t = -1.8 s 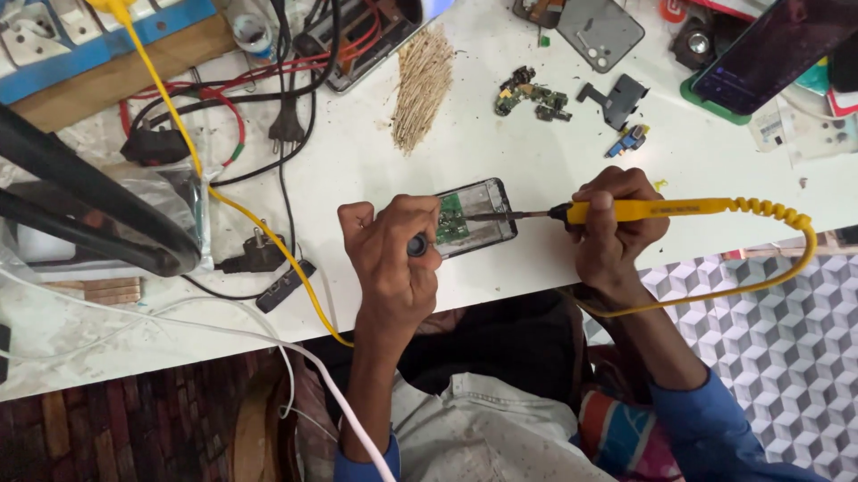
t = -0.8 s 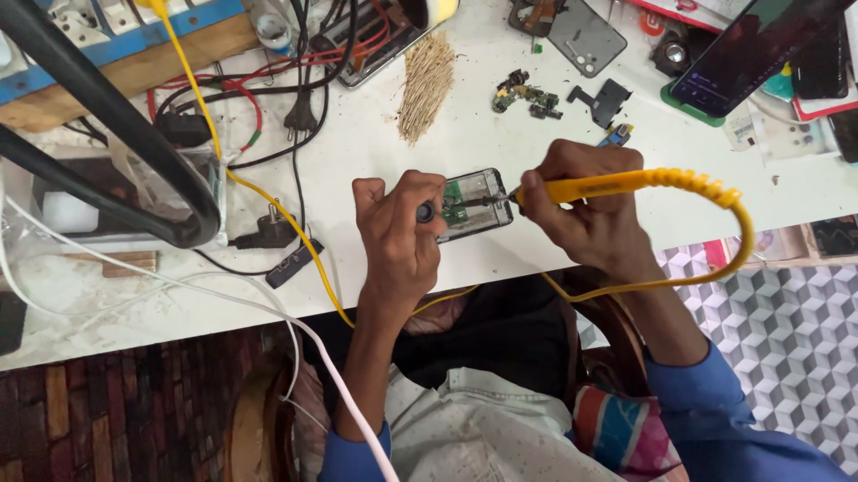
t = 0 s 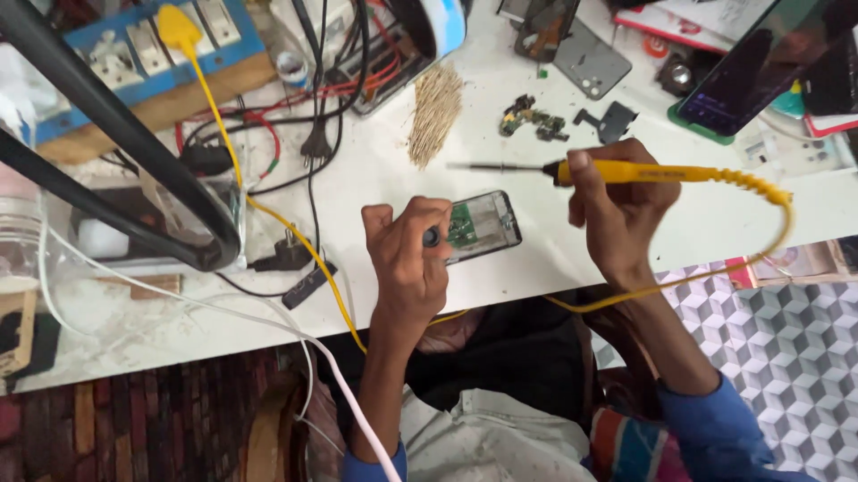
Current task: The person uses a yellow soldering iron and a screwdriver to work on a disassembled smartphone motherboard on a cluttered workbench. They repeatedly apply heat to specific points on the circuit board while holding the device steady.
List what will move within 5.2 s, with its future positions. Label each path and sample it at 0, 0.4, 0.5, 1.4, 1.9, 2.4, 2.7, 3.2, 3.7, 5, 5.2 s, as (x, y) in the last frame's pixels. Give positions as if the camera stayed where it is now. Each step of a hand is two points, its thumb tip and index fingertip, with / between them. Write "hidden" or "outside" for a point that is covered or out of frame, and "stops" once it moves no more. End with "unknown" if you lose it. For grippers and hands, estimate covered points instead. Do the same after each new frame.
yellow soldering iron: (606, 171) (565, 143) (569, 137) (588, 177) (628, 218) (579, 213) (579, 214) (580, 211) (595, 193) (565, 193) (562, 194)
black and green screwdriver: (432, 237) (433, 238) (433, 239) (404, 209) stops
left hand: (442, 232)/(441, 225) (443, 229)/(441, 227) (445, 228)/(441, 226) (405, 261)/(428, 230) (424, 252)/(441, 230) (504, 206)/(517, 164) (529, 192)/(546, 152) (610, 239)/(622, 164) (624, 207)/(620, 182) (591, 202)/(592, 184) (589, 210)/(594, 188)
right hand: (575, 154)/(575, 165) (537, 144)/(539, 136) (538, 140)/(541, 134) (568, 189)/(581, 156) (607, 207)/(592, 212) (549, 199)/(548, 207) (547, 198)/(552, 211) (522, 224)/(531, 198) (732, 106)/(803, 98) (738, 37)/(835, 49) (748, 36)/(839, 41)

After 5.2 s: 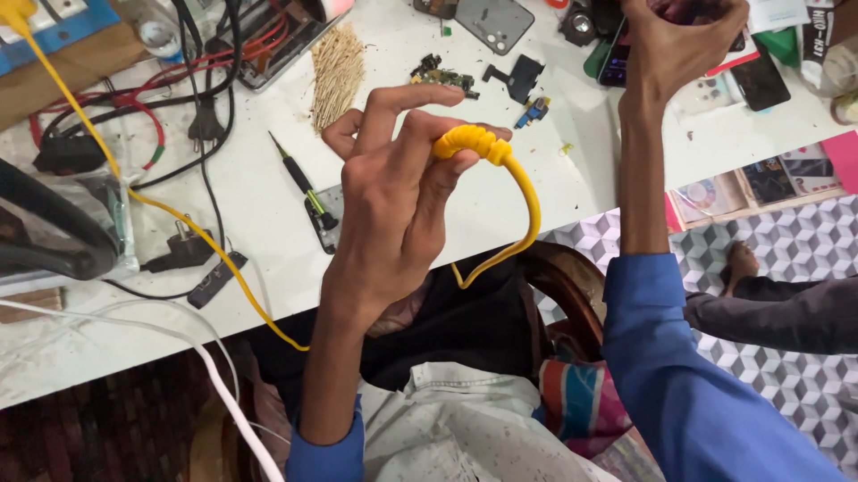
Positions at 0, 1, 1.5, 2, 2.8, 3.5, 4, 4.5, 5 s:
yellow soldering iron: (448, 143) (441, 157) (430, 154) (430, 163) (445, 156) (452, 179) (420, 215) (428, 216) (413, 218)
left hand: (473, 155)/(483, 135) (467, 162)/(475, 152) (448, 164)/(463, 160) (458, 167)/(465, 156) (472, 167)/(469, 150) (478, 177)/(476, 164) (459, 250)/(488, 259) (434, 250)/(476, 258) (426, 244)/(467, 247)

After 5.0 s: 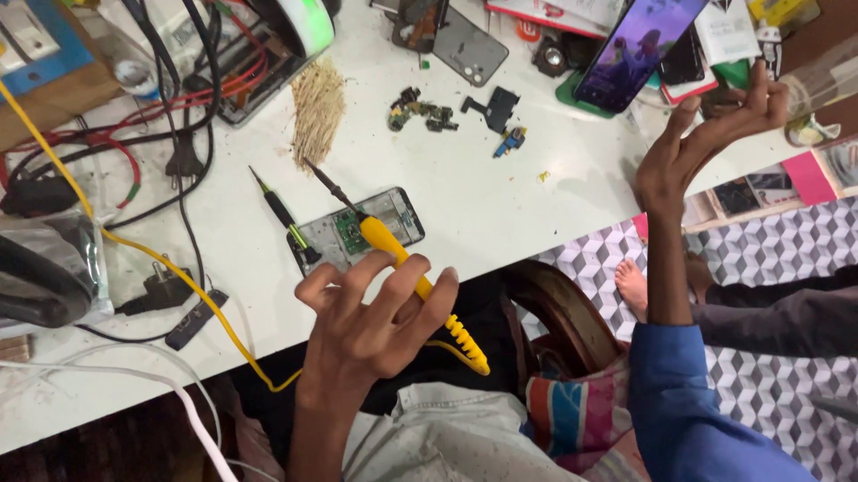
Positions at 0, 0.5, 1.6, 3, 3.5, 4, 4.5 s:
yellow soldering iron: (395, 252) (420, 233) (422, 236) (444, 161) (449, 141) (484, 153) (480, 162)
left hand: (409, 276)/(450, 280) (468, 282)/(489, 270) (447, 261)/(472, 255) (388, 265)/(302, 202) (305, 218)/(259, 233) (331, 243)/(283, 253) (291, 244)/(273, 240)
right hand: (689, 112)/(758, 80) (536, 208)/(576, 195) (567, 156)/(618, 137) (426, 151)/(420, 158) (441, 130)/(428, 128) (459, 156)/(462, 125) (455, 167)/(461, 133)

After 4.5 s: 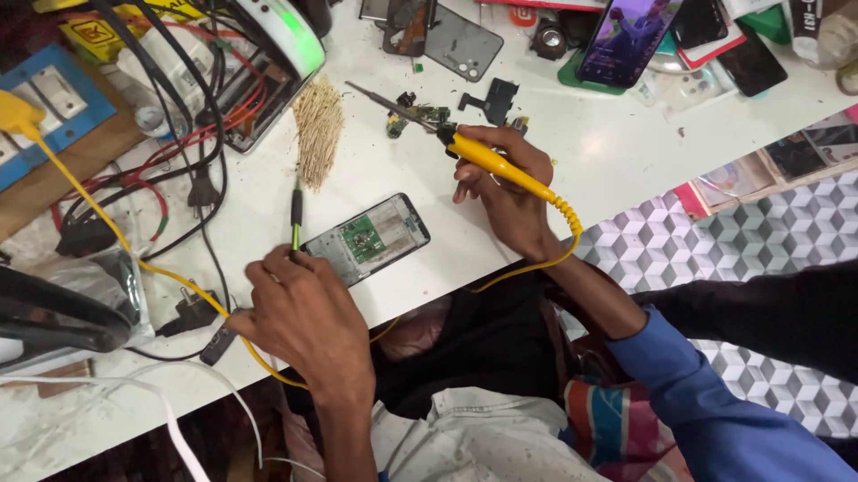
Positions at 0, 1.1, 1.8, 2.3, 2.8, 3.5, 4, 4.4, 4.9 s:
yellow soldering iron: (485, 157) (527, 189) (516, 191) (514, 193) (506, 198) (505, 203) (507, 203) (540, 194) (511, 203)
black and green screwdriver: (296, 220) (331, 216) (319, 224) (327, 227) (328, 230) (332, 229) (321, 235) (491, 177) (300, 251)
left hand: (307, 258)/(291, 255) (332, 219)/(331, 202) (328, 218)/(323, 212) (338, 219)/(328, 214) (335, 233)/(334, 216) (339, 226)/(342, 224) (330, 225)/(335, 218) (495, 256)/(474, 262) (308, 242)/(303, 232)
right hand: (460, 165)/(462, 130) (506, 172)/(502, 190) (495, 177)/(492, 197) (488, 182)/(485, 200) (479, 188)/(481, 206) (478, 193)/(478, 211) (480, 191)/(482, 210) (482, 189)/(488, 209) (487, 189)/(490, 210)

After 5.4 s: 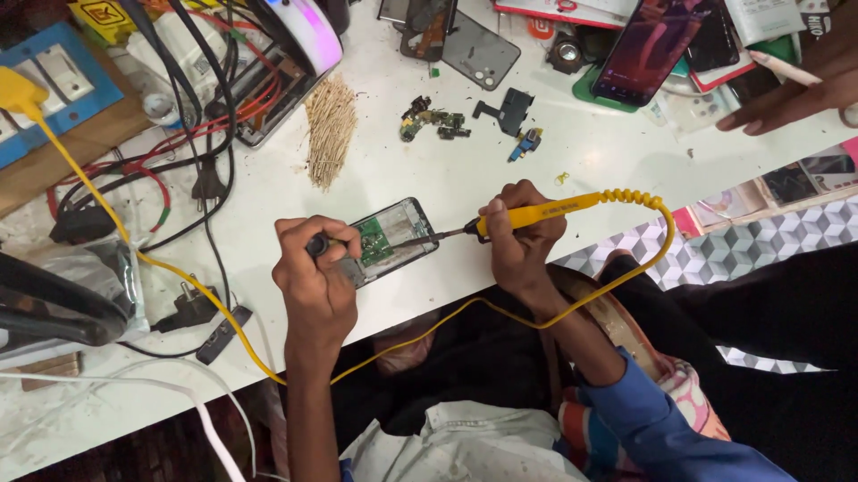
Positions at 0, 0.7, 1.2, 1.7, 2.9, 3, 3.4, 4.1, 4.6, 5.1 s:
yellow soldering iron: (520, 216) (520, 213) (539, 205) (474, 154) (470, 143) (463, 149) (518, 157) (522, 209) (519, 207) (519, 200)
black and green screwdriver: (326, 244) (325, 253) (328, 251) (337, 256) (324, 251) (325, 251) (317, 251) (329, 267) (325, 261) (327, 268)
left hand: (329, 234)/(333, 224) (323, 247)/(328, 233) (330, 243)/(335, 226) (335, 266)/(339, 233) (322, 254)/(327, 230) (322, 256)/(329, 229) (318, 247)/(325, 231) (330, 262)/(333, 247) stops
right hand: (498, 199)/(498, 221) (497, 197)/(498, 219) (516, 186)/(509, 205) (446, 160)/(447, 157) (438, 149)/(438, 143) (437, 147)/(437, 140) (508, 144)/(490, 157) (506, 190)/(498, 209) (502, 186)/(495, 207) (502, 179)/(495, 203)

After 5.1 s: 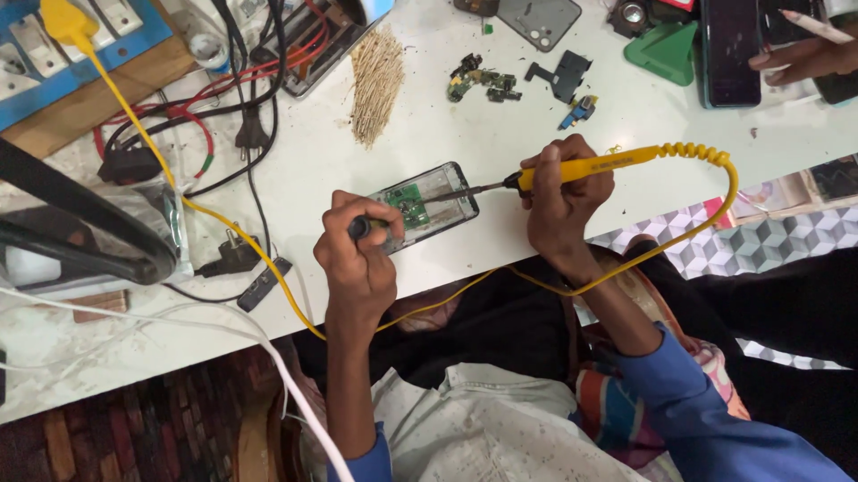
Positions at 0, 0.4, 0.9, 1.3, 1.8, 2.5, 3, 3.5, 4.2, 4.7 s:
yellow soldering iron: (567, 170) (580, 174) (578, 180) (574, 180) (575, 179) (585, 172) (580, 176) (586, 178) (579, 183) (577, 184)
black and green screwdriver: (370, 225) (369, 220) (347, 218) (332, 217) (357, 228) (364, 205) (352, 206) (377, 188) (374, 185) (365, 192)
left hand: (370, 215)/(374, 208) (370, 214)/(375, 206) (351, 215)/(353, 201) (332, 213)/(336, 208) (353, 233)/(371, 208) (366, 201)/(377, 186) (347, 200)/(362, 181) (377, 179)/(388, 163) (378, 179)/(386, 165) (369, 182)/(374, 168)
right hand: (552, 146)/(540, 172) (575, 149)/(552, 168) (568, 156)/(548, 172) (562, 157)/(547, 167) (559, 158)/(543, 167) (575, 148)/(557, 170) (570, 153)/(550, 175) (581, 153)/(561, 174) (569, 161)/(549, 180) (568, 161)/(548, 178)

